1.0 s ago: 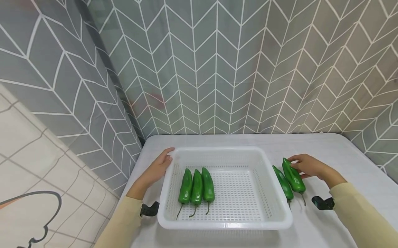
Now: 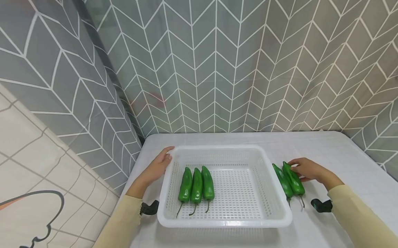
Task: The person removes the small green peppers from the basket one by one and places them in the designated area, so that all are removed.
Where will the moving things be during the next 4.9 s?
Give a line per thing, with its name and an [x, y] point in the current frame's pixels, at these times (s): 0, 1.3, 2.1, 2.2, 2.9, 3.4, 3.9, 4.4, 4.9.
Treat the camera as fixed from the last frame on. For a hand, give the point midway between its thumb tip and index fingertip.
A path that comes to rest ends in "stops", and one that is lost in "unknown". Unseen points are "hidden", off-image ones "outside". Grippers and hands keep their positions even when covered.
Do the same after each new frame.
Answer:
right hand: [291, 169] [285, 150] [278, 143] [277, 142] [265, 137] [256, 134] [247, 134] [238, 138] [229, 144]

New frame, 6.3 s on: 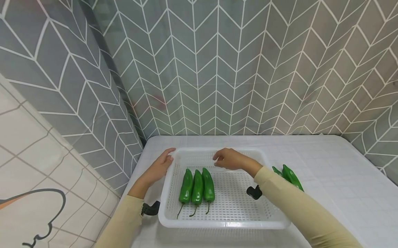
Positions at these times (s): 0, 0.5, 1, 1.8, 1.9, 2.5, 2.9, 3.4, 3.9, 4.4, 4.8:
green pepper: [208, 185] [208, 185] [208, 185] [209, 186] [210, 186] [214, 183] [215, 182] [218, 178] [224, 174] [229, 170] [235, 167]
right hand: [213, 164] [210, 170] [208, 175] [207, 179] [207, 179] [209, 175] [210, 173] [213, 170] [219, 165] [225, 160] [231, 157]

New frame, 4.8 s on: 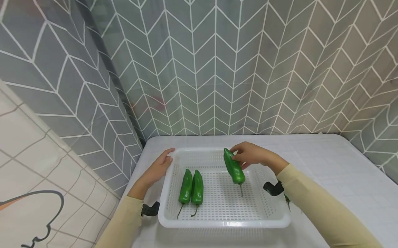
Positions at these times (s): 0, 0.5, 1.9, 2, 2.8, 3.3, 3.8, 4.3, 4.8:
green pepper: [234, 167] [241, 164] [258, 162] [260, 162] [271, 160] [277, 160] [285, 162] [294, 167] [297, 169]
right hand: [230, 157] [237, 153] [257, 152] [258, 151] [270, 150] [277, 149] [284, 151] [293, 157] [296, 159]

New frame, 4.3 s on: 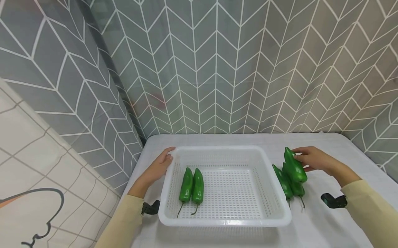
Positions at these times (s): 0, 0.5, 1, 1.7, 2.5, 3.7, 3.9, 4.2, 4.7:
green pepper: [295, 166] [298, 169] [302, 171] [305, 175] [305, 181] stops
right hand: [294, 156] [297, 159] [300, 162] [304, 165] [303, 171] [293, 161] [290, 159] [289, 158] [286, 155]

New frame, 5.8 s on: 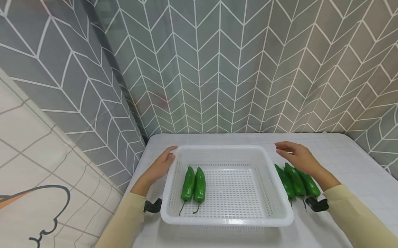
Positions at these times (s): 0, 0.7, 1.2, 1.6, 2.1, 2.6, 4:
right hand: [277, 149] [272, 145] [266, 142] [259, 139] [254, 139] [250, 135] [222, 141]

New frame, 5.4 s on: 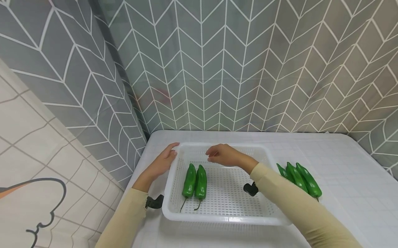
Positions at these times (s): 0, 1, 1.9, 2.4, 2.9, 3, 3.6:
green pepper: [201, 183] [201, 183] [202, 183] [204, 181] [205, 179] [206, 178] [210, 171]
right hand: [206, 158] [201, 172] [199, 173] [199, 171] [201, 169] [201, 168] [205, 160]

